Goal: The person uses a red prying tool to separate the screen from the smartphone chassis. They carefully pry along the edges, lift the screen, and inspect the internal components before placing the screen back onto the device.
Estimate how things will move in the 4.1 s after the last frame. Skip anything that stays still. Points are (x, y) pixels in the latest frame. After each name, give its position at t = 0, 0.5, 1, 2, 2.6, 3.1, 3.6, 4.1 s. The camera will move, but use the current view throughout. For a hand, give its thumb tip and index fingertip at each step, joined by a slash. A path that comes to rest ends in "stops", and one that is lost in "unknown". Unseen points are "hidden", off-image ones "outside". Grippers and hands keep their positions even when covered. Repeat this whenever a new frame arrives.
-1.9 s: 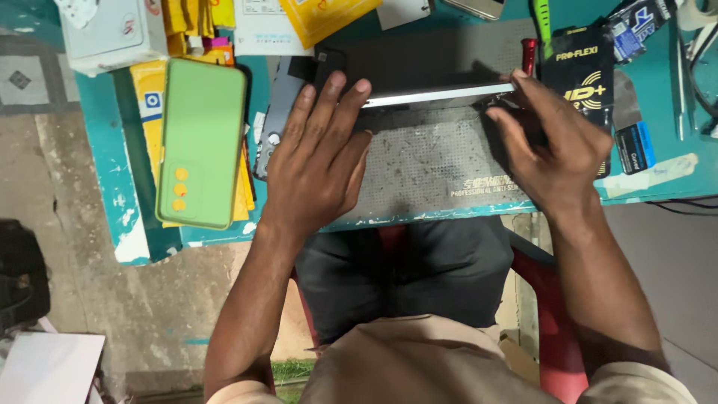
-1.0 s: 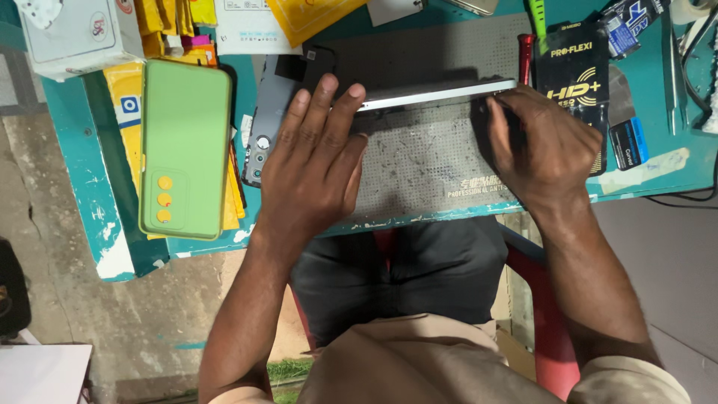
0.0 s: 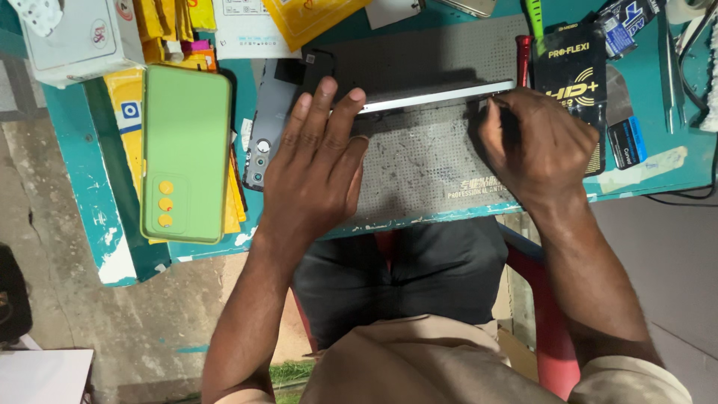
right hand: (489, 97)/(509, 96) (489, 100)/(507, 105) (491, 103)/(508, 105) (492, 91)/(511, 97) (472, 118)/(485, 113) (499, 96)/(514, 96) (500, 88)/(517, 91) (502, 83)/(517, 85)

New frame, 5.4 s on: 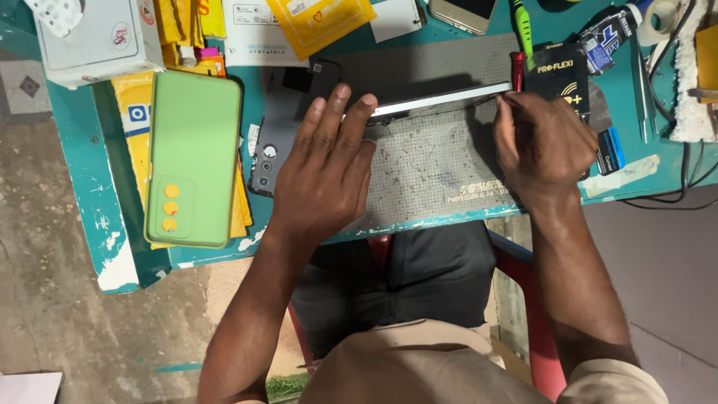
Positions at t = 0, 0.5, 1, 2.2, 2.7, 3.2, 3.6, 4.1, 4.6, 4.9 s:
right hand: (500, 97)/(516, 98) (504, 98)/(515, 96) (503, 86)/(518, 89) (499, 91)/(514, 86) (496, 80)/(516, 76) (495, 81)/(513, 79) (495, 91)/(515, 88) (496, 86)/(512, 82) (500, 74)/(511, 78) (500, 72)/(517, 76)

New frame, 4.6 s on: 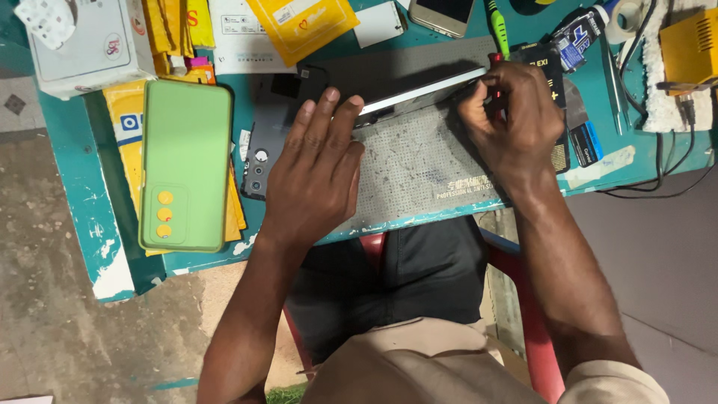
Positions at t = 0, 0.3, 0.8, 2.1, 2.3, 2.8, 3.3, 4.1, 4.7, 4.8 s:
silver smartphone with open back: (402, 99) (401, 97) (402, 100) (400, 111) (401, 112) (404, 115) (406, 113) (405, 112) (403, 100) (403, 100)
left hand: (357, 149)/(354, 146) (359, 148)/(355, 142) (358, 148)/(353, 144) (420, 117)/(439, 84) (426, 119)/(439, 86) (427, 121)/(443, 87) (431, 121)/(446, 86) (434, 115)/(444, 85) (420, 113)/(439, 66) (421, 112)/(440, 66)
right hand: (480, 75)/(490, 78) (480, 73)/(496, 76) (481, 86)/(502, 67) (475, 101)/(495, 92) (476, 108)/(495, 103) (479, 101)/(496, 96) (483, 100)/(499, 100) (483, 103)/(497, 98) (475, 112)/(486, 104) (471, 118)/(484, 112)

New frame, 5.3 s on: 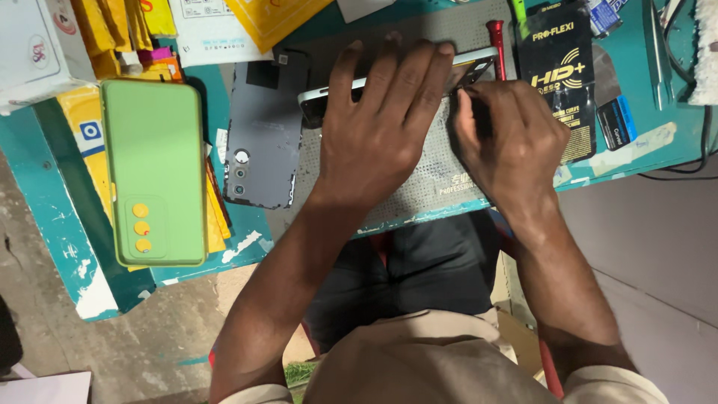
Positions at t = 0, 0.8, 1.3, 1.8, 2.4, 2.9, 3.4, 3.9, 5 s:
silver smartphone with open back: (398, 84) (400, 81) (402, 81) (400, 83) (399, 84) (399, 85) (398, 91) (378, 36) (405, 80)
small thin metal pry blade: (462, 88) (468, 84) (472, 82) hidden hidden (466, 107) (489, 77) (479, 76) (464, 89)
left hand: (424, 97)/(434, 49) (418, 92)/(436, 45) (419, 95)/(435, 46) (421, 96)/(433, 49) (419, 93)/(433, 48) (424, 94)/(435, 49) (418, 90)/(441, 52) (338, 45)/(315, 12) (329, 94)/(335, 78)
right hand: (468, 97)/(478, 93) (475, 98)/(487, 91) (475, 88)/(485, 84) (472, 84)/(489, 82) (456, 110)/(468, 107) (466, 111)/(471, 105) (496, 89)/(502, 75) (494, 91)/(499, 78) (479, 104)/(475, 92)

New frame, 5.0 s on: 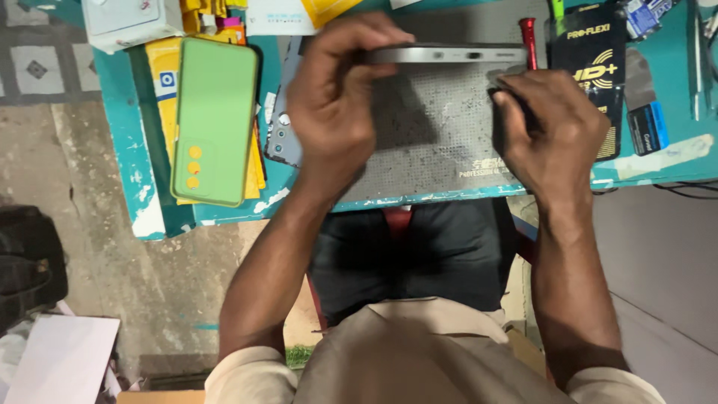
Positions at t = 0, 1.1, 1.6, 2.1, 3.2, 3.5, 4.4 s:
silver smartphone with open back: (438, 56) (282, 65) (266, 65) (291, 63) (289, 67) (269, 74) (283, 57)
small thin metal pry blade: (495, 80) (487, 101) hidden hidden hidden (492, 107) hidden
left hand: (368, 62)/(375, 48) (240, 83)/(223, 67) (223, 87)/(210, 64) (243, 79)/(222, 66) (237, 81)/(215, 73) (229, 85)/(212, 67) (243, 82)/(234, 66)
right hand: (508, 96)/(505, 83) (489, 103)/(500, 103) (501, 108)/(511, 109) (427, 96)/(444, 78) (482, 51)/(478, 40) (502, 110)/(501, 104) (456, 89)/(471, 78)

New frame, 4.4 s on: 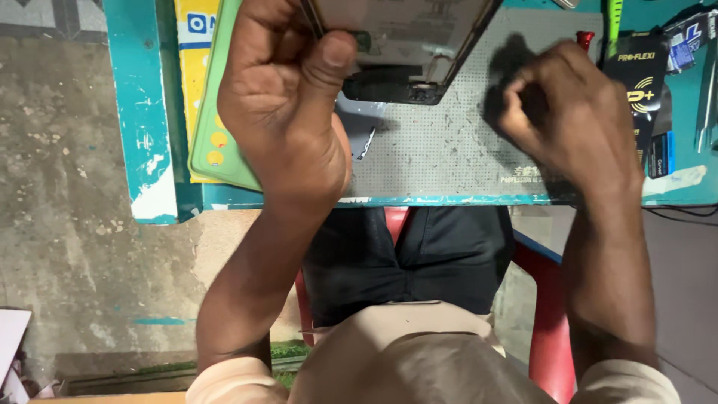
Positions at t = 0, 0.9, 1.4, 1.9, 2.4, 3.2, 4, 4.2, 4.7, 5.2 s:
silver smartphone with open back: (398, 22) (355, 11) (361, 17) (390, 27) (343, 17) (347, 29) (346, 26) (340, 25) stops
small thin metal pry blade: hidden (541, 83) (526, 90) hidden hidden (514, 107) hidden hidden hidden hidden
left hand: (345, 43)/(326, 23) (299, 37)/outside (312, 41)/(291, 3) (347, 48)/(323, 10) (305, 41)/(289, 5) (312, 49)/(299, 15) (310, 51)/(292, 12) (301, 49)/(288, 9) (295, 49)/(278, 11) (297, 48)/(279, 8)
right hand: (507, 92)/(526, 84) (550, 89)/(554, 73) (532, 102)/(542, 93) (493, 85)/(506, 65) (444, 60)/(449, 51) (514, 128)/(519, 106) (511, 110)/(532, 100) (501, 82)/(516, 73) (447, 53)/(454, 46) (470, 44)/(463, 43)

